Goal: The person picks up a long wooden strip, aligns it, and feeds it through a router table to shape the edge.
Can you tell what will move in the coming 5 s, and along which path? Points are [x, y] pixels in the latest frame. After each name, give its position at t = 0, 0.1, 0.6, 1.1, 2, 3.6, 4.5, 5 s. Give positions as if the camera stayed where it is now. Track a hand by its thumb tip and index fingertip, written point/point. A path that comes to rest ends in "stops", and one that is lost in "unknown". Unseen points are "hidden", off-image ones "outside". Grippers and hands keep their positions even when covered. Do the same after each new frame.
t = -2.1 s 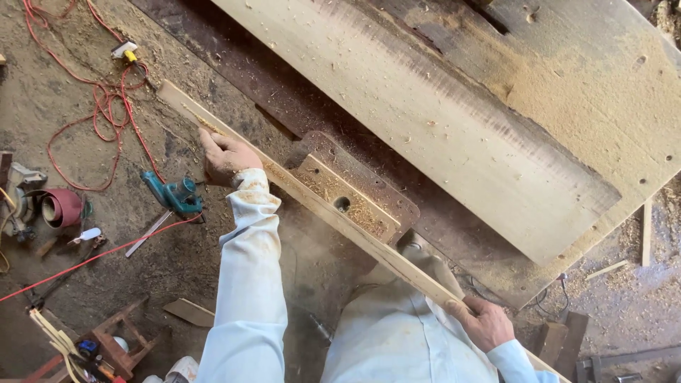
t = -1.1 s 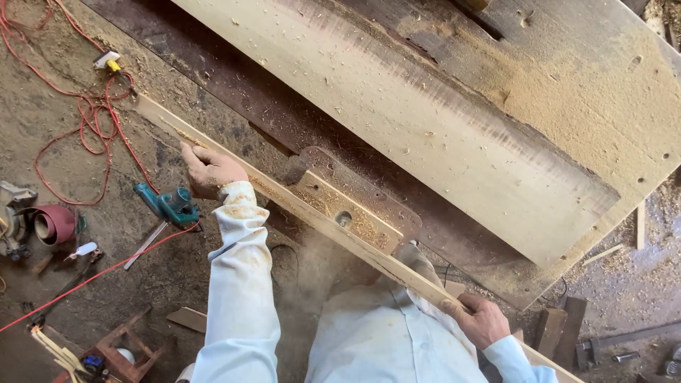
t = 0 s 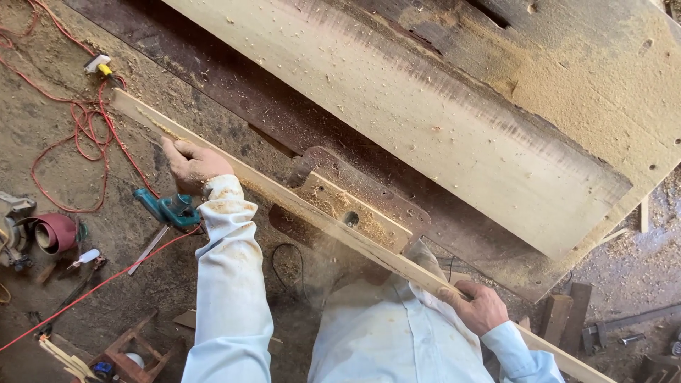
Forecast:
long light wooden strip: [364, 247] [363, 246] [354, 240] [359, 265] [388, 358] [421, 343] [438, 338] [417, 303]
left hand: [174, 145]/[163, 137] [172, 144]/[161, 137] [162, 138]/[151, 131] [173, 157]/[174, 160] [155, 356]/[152, 323] outside [304, 338]/[313, 321] [333, 282]/[308, 274]
right hand: [441, 289]/[448, 297] [439, 287]/[447, 298] [431, 283]/[435, 279] [429, 313]/[443, 309] [536, 352]/[542, 351] [583, 305]/[604, 301] [511, 359]/[527, 358] [492, 339]/[499, 346]

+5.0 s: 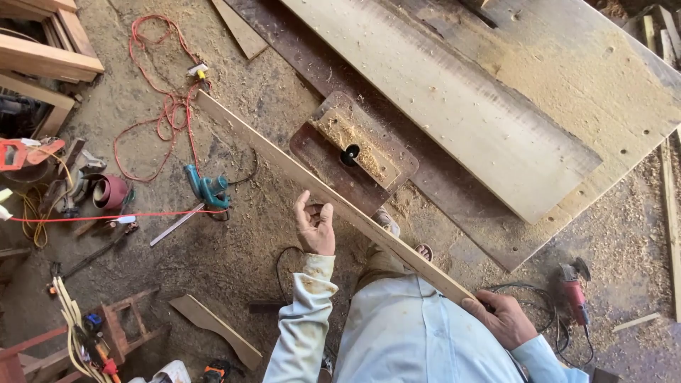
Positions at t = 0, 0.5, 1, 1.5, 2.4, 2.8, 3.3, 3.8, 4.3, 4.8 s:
long light wooden strip: [396, 245] [410, 243] [401, 223] [396, 212] [382, 201] [373, 190] [364, 182] [361, 180] stops
left hand: [327, 205]/[307, 193] [350, 194]/[327, 181] [345, 171]/[327, 161] [345, 164]/[327, 156] [329, 154]/[313, 145] [320, 144]/[304, 134] [308, 131]/[292, 121] stops
right hand: [464, 302]/[472, 317] [468, 294]/[464, 301] [454, 274]/[455, 290] [453, 265]/[459, 284] [437, 252]/[442, 269] [424, 238]/[431, 257] [411, 227]/[419, 244] [409, 226]/[416, 242] stops

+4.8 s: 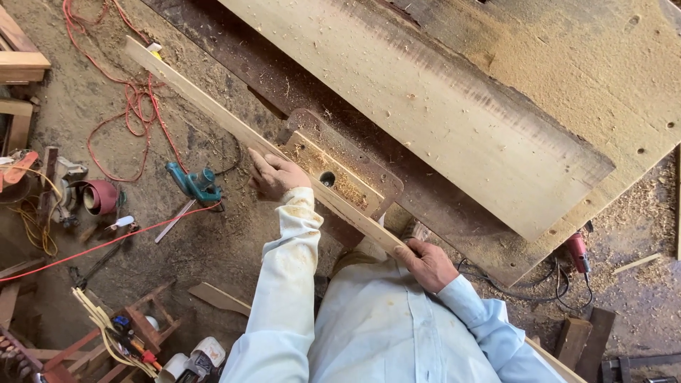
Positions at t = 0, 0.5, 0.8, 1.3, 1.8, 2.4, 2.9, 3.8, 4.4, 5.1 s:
long light wooden strip: [336, 203] [335, 204] [346, 211] [342, 209] [336, 204] [330, 199] [328, 198] [328, 200] [325, 197] [319, 194]
left hand: [268, 157]/[250, 149] [265, 157]/[248, 149] [273, 163]/[258, 156] [269, 160]/[252, 152] [262, 155]/[247, 147] [255, 150]/[241, 142] [251, 147]/[238, 138] [244, 141]/[231, 134] [239, 136]/[227, 130] [233, 131]/[221, 125]
right hand: [394, 247]/[404, 260] [415, 267]/[421, 279] [427, 272]/[436, 289] [418, 265]/[427, 282] [411, 259]/[420, 275] [406, 253]/[416, 271] [402, 250]/[412, 266] [395, 244]/[402, 260] [389, 238]/[396, 253] [384, 234]/[391, 249]

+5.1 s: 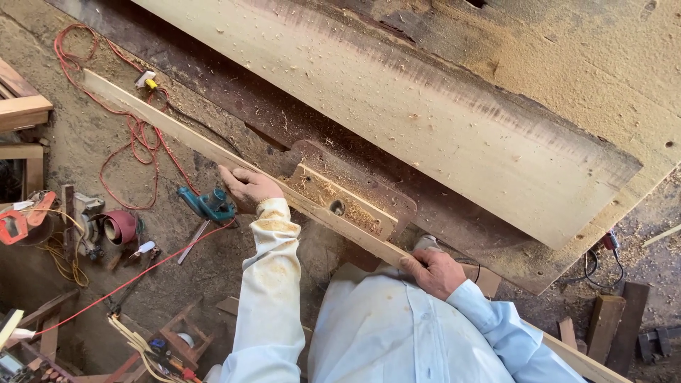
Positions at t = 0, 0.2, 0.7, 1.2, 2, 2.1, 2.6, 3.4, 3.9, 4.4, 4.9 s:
long light wooden strip: [330, 220] [329, 219] [321, 212] [316, 210] [329, 219] [327, 219] [323, 217] [311, 209] [302, 202] [296, 200] [315, 209]
left hand: [236, 167]/[223, 162] [234, 167]/[221, 161] [245, 176]/[234, 172] [281, 193]/[259, 189] [272, 191]/[252, 187] [271, 191]/[251, 188] [265, 187]/[246, 184] [256, 180]/[235, 177] [248, 174]/[228, 172] [242, 170]/[226, 168] [301, 209]/[287, 203]
right hand: [400, 256]/[410, 268] [399, 254]/[408, 266] [396, 253]/[406, 267] [403, 255]/[416, 265] [430, 272]/[436, 285] [426, 272]/[435, 287] [419, 266]/[431, 283] [407, 259]/[421, 276] [398, 254]/[412, 272] [392, 251]/[406, 271] [391, 250]/[403, 268]

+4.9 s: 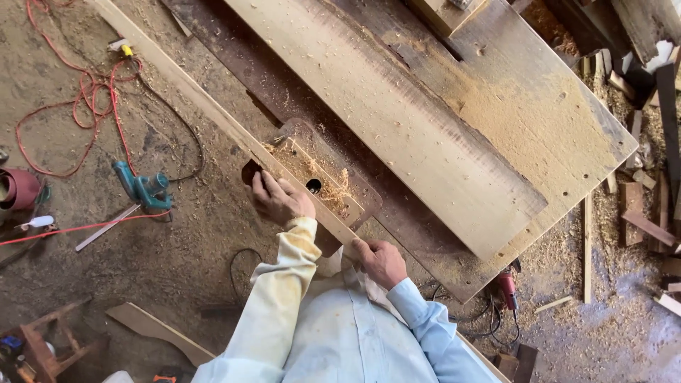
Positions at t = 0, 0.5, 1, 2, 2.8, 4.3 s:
long light wooden strip: [291, 183] [295, 187] [295, 189] [287, 182] [278, 175] [273, 169]
left hand: [276, 180]/[264, 171] [276, 179]/[263, 171] [272, 176]/[262, 168] [262, 166]/[250, 158] [254, 160]/[244, 153] [241, 145]/[231, 137]
right hand: [352, 236]/[357, 258] [382, 270]/[387, 272] [388, 275]/[393, 296] [378, 264]/[384, 285] [370, 258]/[377, 279] [358, 245]/[366, 266]

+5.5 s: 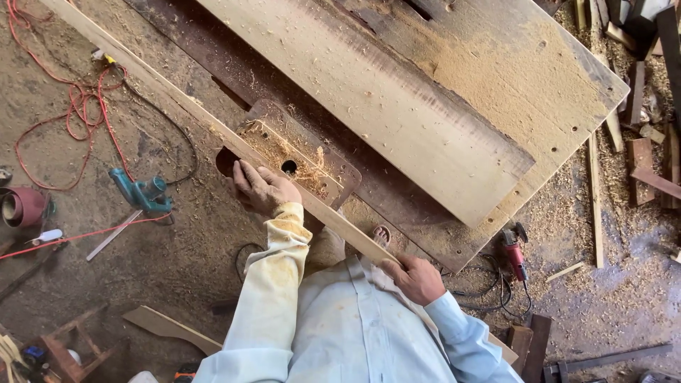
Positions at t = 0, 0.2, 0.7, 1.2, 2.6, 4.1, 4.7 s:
long light wooden strip: [267, 173] [268, 173] [266, 167] [265, 166] [252, 156] [245, 151] [241, 148]
left hand: [259, 169]/[241, 161] [257, 168]/[240, 159] [253, 163]/[238, 156] [248, 162]/[234, 153] [242, 154]/[225, 147] [227, 142]/[211, 134] [219, 138]/[204, 131]
right hand: [380, 259]/[392, 273] [379, 259]/[394, 275] [377, 254]/[391, 271] [394, 287]/[400, 253] [415, 302]/[426, 277] [397, 293]/[412, 277] [392, 288]/[408, 275]

